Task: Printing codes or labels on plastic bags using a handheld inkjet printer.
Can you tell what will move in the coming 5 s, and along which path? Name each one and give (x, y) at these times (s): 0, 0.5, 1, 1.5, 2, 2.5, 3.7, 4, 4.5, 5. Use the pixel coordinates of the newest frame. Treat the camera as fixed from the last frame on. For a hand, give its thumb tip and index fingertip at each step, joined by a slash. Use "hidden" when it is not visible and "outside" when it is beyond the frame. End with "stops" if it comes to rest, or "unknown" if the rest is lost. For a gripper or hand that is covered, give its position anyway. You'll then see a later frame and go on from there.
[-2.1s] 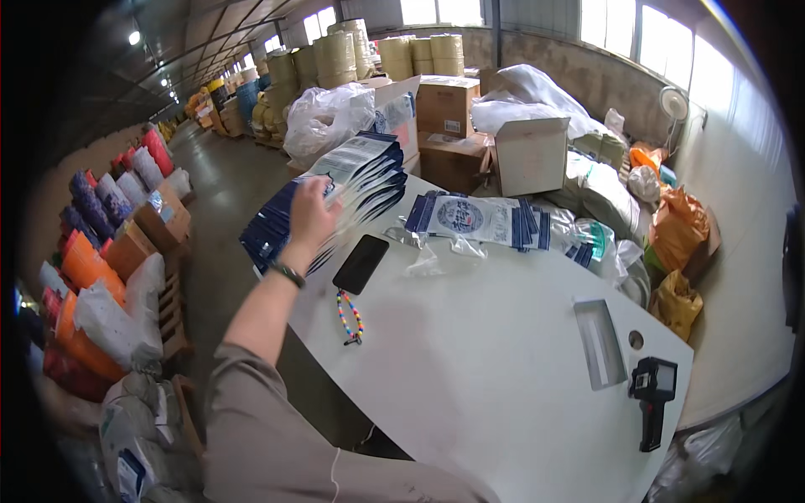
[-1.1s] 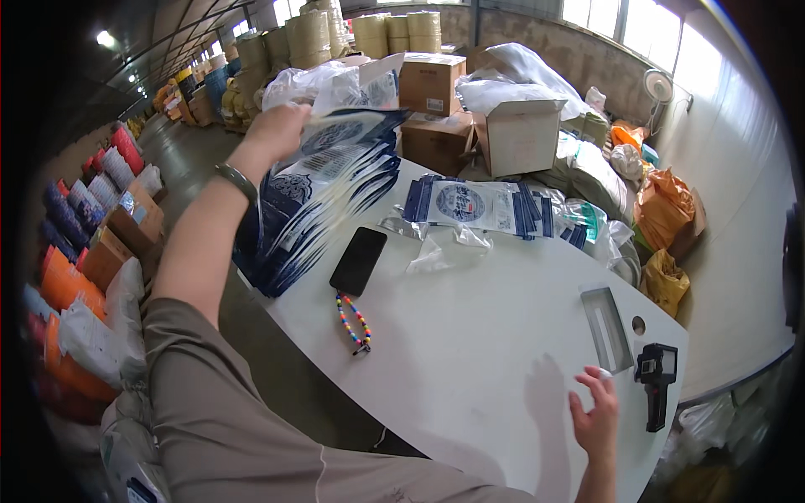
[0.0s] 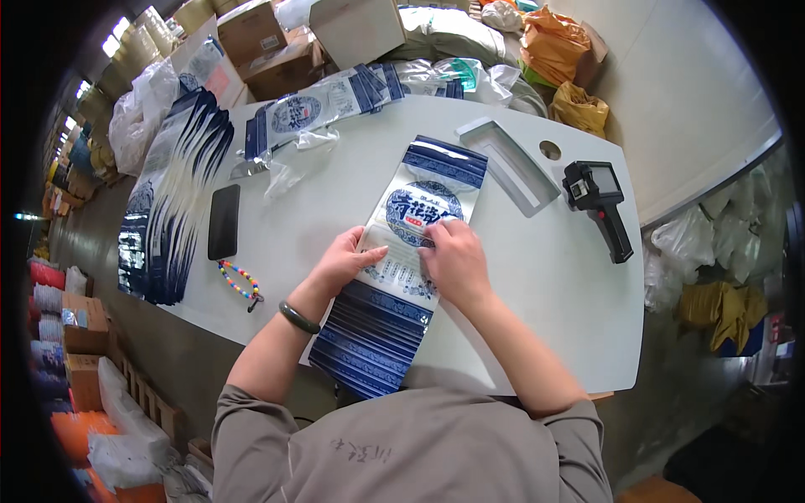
stack of blue and white plastic bags: (400, 268) (368, 276) (367, 318) (393, 261) (444, 248) (454, 271) (469, 257) (500, 265) (527, 276) (534, 283)
black handheld inkjet printer: (597, 199) (597, 199) (597, 199) (597, 199) (597, 199) (597, 199) (591, 201) (647, 255) (646, 319) (633, 317)
blue and white plastic bag: hidden hidden hidden hidden hidden hidden (465, 215) (496, 230) (527, 239) (532, 234)
left hand: (386, 250)/(386, 238) (357, 269)/(369, 245) (323, 318)/(342, 292) (376, 244)/(382, 231) (431, 221)/(422, 214) (443, 224)/(431, 209) (448, 246)/(433, 230) (480, 254)/(467, 234) (511, 265)/(495, 244) (522, 282)/(545, 240)
right hand: (426, 246)/(434, 225) (390, 256)/(383, 261) (564, 237)/(544, 229) (543, 268)/(536, 264) (400, 224)/(412, 237) (279, 201)/(289, 194) (586, 236)/(590, 228) (636, 286)/(631, 280) (627, 346)/(628, 302) (619, 335)/(612, 303)

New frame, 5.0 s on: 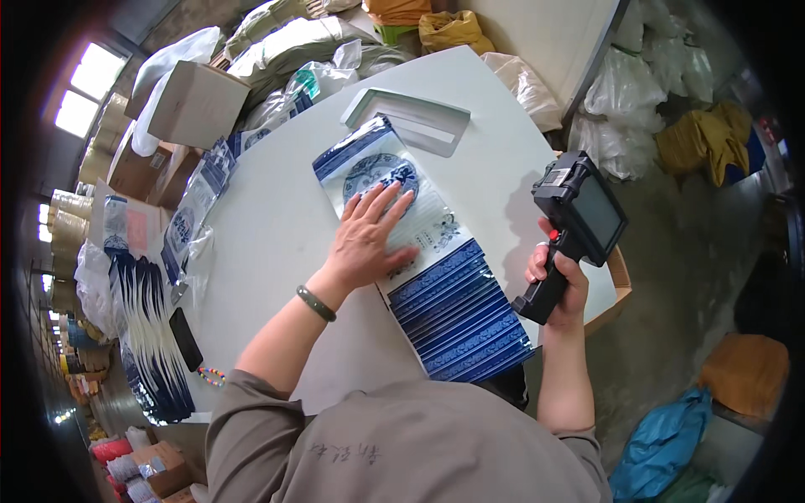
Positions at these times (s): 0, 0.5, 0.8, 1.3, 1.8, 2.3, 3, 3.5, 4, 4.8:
black handheld inkjet printer: (574, 224) (573, 209) (557, 223) (575, 207) (574, 211) (614, 226) (523, 250) (466, 233) (420, 241) (536, 205)
slotted metal guide plate: (409, 121) (409, 121) (415, 131) (294, 70) (405, 215) (408, 218) (398, 225) (397, 228) (391, 232) (400, 223)
left hand: (418, 258)/(415, 202) (399, 172)/(394, 141) (379, 114)/(363, 102) (233, 125)/(236, 121) (358, 228)/(338, 220) (368, 243)/(348, 223) (369, 244)/(348, 225) (373, 244)/(355, 225) (373, 241)/(358, 224) (364, 238)/(351, 223)
right hand: (561, 258)/(540, 220) (558, 244)/(541, 214) (546, 256)/(531, 232) (559, 233)/(539, 206) (563, 231)/(543, 205) (569, 253)/(576, 215) (493, 295)/(496, 256) (455, 286)/(462, 269) (421, 287)/(429, 285) (511, 236)/(519, 236)

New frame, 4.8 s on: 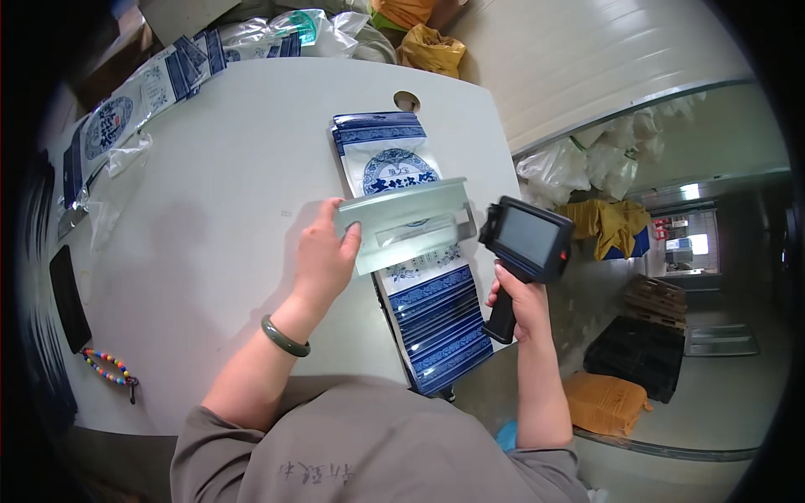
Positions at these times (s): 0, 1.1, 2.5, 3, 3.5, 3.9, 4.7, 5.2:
black handheld inkjet printer: (525, 251) (528, 283) (535, 278) (511, 272) (500, 266) (501, 256) (430, 258) (530, 257)
slotted metal guide plate: (406, 226) (430, 303) (406, 237) (399, 231) (402, 237) (402, 239) (393, 235) (427, 277)
blue and white plastic bag: (405, 201) (396, 209) (228, 226) stops
left hand: (356, 227)/(341, 205) (372, 230)/(350, 232) (360, 233)/(348, 218) (357, 230)/(341, 213) (362, 230)/(348, 215) (361, 231)/(347, 218) (361, 230)/(351, 218) (377, 258)/(365, 248)
right hand: (496, 268)/(495, 268) (500, 300)/(497, 279) (512, 300)/(503, 283) (483, 310)/(479, 288) (476, 305)/(471, 292) (473, 295)/(470, 283) (417, 296)/(421, 294) (501, 269)/(496, 265)

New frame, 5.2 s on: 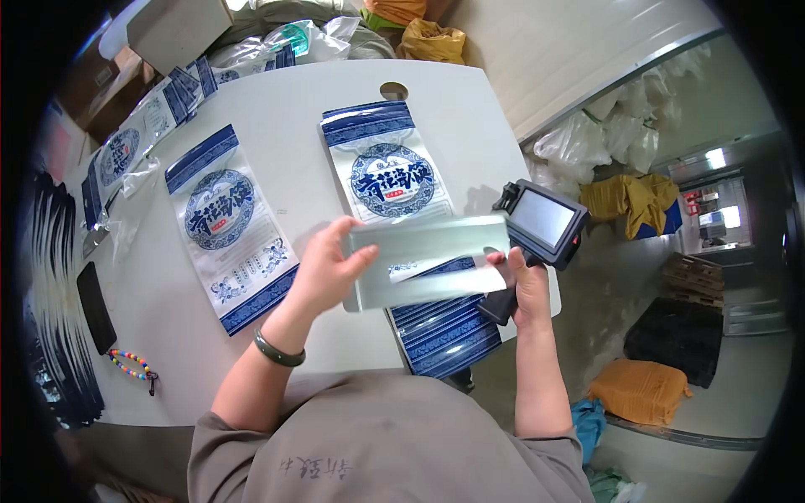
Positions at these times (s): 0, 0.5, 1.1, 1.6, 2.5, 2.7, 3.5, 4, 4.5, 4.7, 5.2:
black handheld inkjet printer: (538, 234) (531, 257) (536, 258) (538, 258) (542, 258) (548, 238) (514, 247) (449, 223) (447, 213) (518, 211) (548, 252)
slotted metal guide plate: (428, 262) (439, 277) (443, 283) (446, 296) (453, 301) (440, 276) (395, 211) (388, 217) (390, 217) (394, 212) (444, 276)
blue and white plastic bag: (400, 201) (386, 204) (390, 206) (215, 232) (223, 228) stops
left hand: (372, 246)/(362, 237) (356, 200)/(331, 214) (352, 198)/(341, 209) (185, 241)/(164, 229) (394, 264)/(387, 221) (381, 268)/(379, 248) (346, 200)/(335, 199) (353, 201)/(342, 197) (356, 201)/(346, 197) (348, 201)/(338, 197) (363, 200)/(342, 211)
right hand: (507, 249)/(503, 246) (505, 278)/(501, 267) (510, 279)/(503, 265) (516, 284)/(505, 286) (520, 290)/(509, 291) (536, 264)/(517, 259) (492, 282)/(486, 270) (432, 274)/(433, 264) (435, 252)/(443, 254) (496, 228)/(496, 237) (517, 283)/(511, 266)

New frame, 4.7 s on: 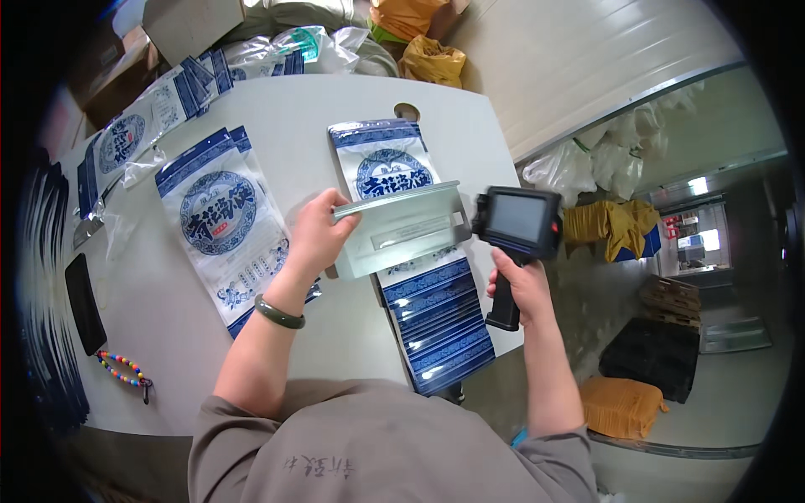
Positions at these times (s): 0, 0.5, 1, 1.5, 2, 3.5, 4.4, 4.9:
black handheld inkjet printer: (516, 235) (541, 274) (540, 277) (544, 272) (548, 269) (442, 242) (541, 287) (537, 287)
slotted metal guide plate: (400, 230) (443, 293) (440, 304) (444, 316) (421, 253) (392, 238) (448, 311) (452, 317)
blue and white plastic bag: (398, 199) (398, 207) (378, 209) (223, 230) stops
left hand: (356, 216)/(346, 211) (373, 217)/(350, 226) (352, 201)/(334, 209) (177, 221)/(162, 232) (372, 258)/(363, 237) (365, 231)/(345, 213) (361, 223)/(340, 233) (375, 210)/(351, 232)
right hand: (495, 251)/(494, 259) (511, 302)/(505, 286) (511, 309)/(505, 292) (518, 308)/(509, 303) (543, 287)/(515, 275) (433, 283)/(438, 287) (516, 318)/(508, 307) (519, 318)/(506, 319)

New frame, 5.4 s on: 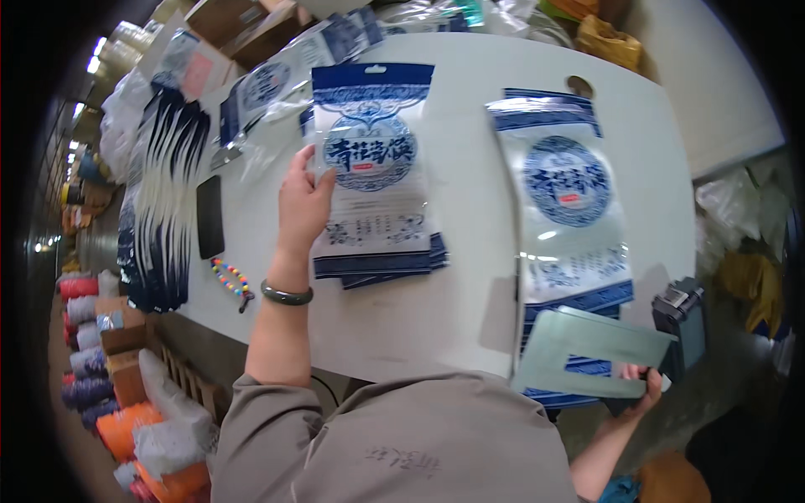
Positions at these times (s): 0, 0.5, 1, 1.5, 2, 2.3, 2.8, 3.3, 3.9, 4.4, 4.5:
black handheld inkjet printer: (679, 329) (681, 323) (688, 330) (669, 337) (665, 332) (674, 329) (651, 286) (588, 257) (683, 307) (683, 285) (672, 268)
slotted metal guide plate: (594, 355) (608, 364) (608, 368) (581, 265) (561, 228) (561, 228) (559, 229) (545, 230) (576, 313) (595, 290) (582, 284)
blue and white plastic bag: (569, 207) (569, 207) (569, 207) (569, 207) (569, 207) (569, 207) (569, 207) (569, 207) (569, 207) (565, 205) (550, 201)
left hand: (335, 172)/(318, 151) (409, 263)/(407, 231) (457, 291)/(465, 251) (522, 278)/(519, 246) (509, 227)/(495, 207) (512, 227)/(492, 209) (517, 225)/(495, 205) (520, 228)/(500, 204) (530, 290)/(519, 265) (545, 186)/(516, 177) (535, 180)/(511, 173)
right hand: (652, 373)/(640, 370) (662, 371)/(650, 374) (663, 375)/(651, 375) (670, 366)/(649, 339) (662, 363)/(644, 333) (661, 356)/(644, 329) (615, 328)/(616, 312) (568, 305)/(574, 301) (663, 331)/(651, 311) (648, 361)/(648, 336) (642, 361)/(647, 331)

